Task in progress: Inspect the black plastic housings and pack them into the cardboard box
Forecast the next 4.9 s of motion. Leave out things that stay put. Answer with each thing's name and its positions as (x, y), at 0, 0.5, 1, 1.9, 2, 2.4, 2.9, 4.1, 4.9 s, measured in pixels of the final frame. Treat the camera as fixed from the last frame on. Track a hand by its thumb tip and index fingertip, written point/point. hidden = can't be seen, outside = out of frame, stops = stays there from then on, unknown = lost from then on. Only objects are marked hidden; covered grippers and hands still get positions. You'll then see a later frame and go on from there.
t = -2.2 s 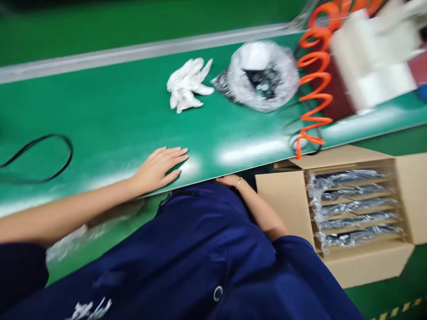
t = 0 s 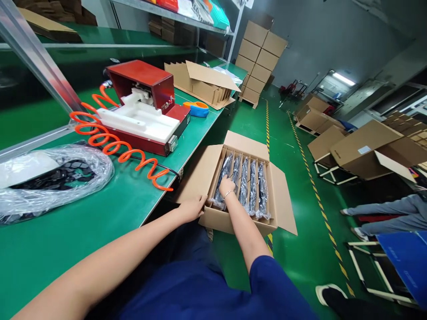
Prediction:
black plastic housing in clear bag: (223, 180) (230, 182) (212, 208) (214, 203) (212, 202) (210, 201) (209, 197) (144, 227) (141, 227)
left hand: (202, 212)/(208, 197) (208, 188)/(206, 175) (208, 190)/(208, 176) (212, 195)/(212, 181) (210, 193)/(211, 180) (208, 190)/(208, 179) (203, 186)/(204, 174) (137, 242)/(143, 217) (137, 248)/(147, 212)
right hand: (225, 183)/(226, 177) (239, 183)/(240, 174) (235, 204)/(234, 191) (221, 203)/(221, 190) (214, 211)/(213, 198) (220, 210)/(220, 199) (221, 223)/(217, 217) (168, 216)/(161, 200) (137, 222)/(124, 204)

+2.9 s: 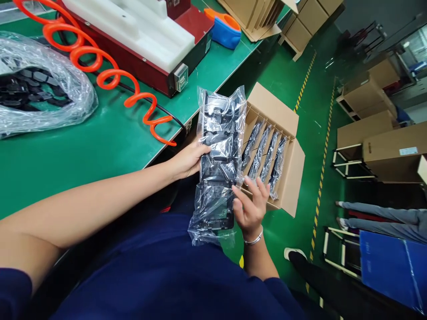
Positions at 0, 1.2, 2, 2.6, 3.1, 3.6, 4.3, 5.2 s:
black plastic housing in clear bag: (218, 164) hidden hidden hidden hidden hidden (267, 214) (256, 184)
left hand: (215, 151)/(218, 135) (124, 202)/(136, 171) (126, 207)/(141, 167) (127, 209)/(143, 172) (129, 208)/(145, 170) (126, 209)/(144, 173) (206, 176)/(212, 162) (204, 179)/(206, 169)
right hand: (227, 197)/(224, 189) (165, 182)/(156, 160) (122, 181)/(99, 153) (93, 172)/(95, 141) (135, 167)/(139, 140) (109, 176)/(113, 150) (229, 184)/(224, 170) (218, 173)/(221, 159)

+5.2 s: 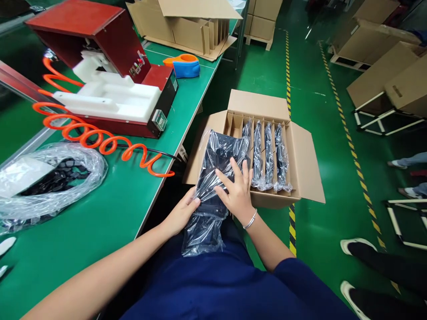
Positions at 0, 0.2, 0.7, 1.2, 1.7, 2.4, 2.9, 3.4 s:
black plastic housing in clear bag: (213, 191) (214, 191) (211, 191) (210, 191) (210, 192) (204, 187) (198, 184) (198, 184)
left hand: (201, 196)/(206, 186) (201, 196)/(206, 186) (201, 196)/(205, 185) (200, 195)/(204, 186) (201, 197)/(204, 187) (197, 190)/(199, 183) (190, 184)/(191, 179) (189, 184)/(192, 179)
right hand: (215, 185)/(214, 172) (223, 186)/(220, 174) (214, 182)/(213, 171) (226, 185)/(224, 175) (208, 185)/(206, 173) (218, 203)/(215, 197) (220, 210)/(219, 212) (209, 217)/(210, 197)

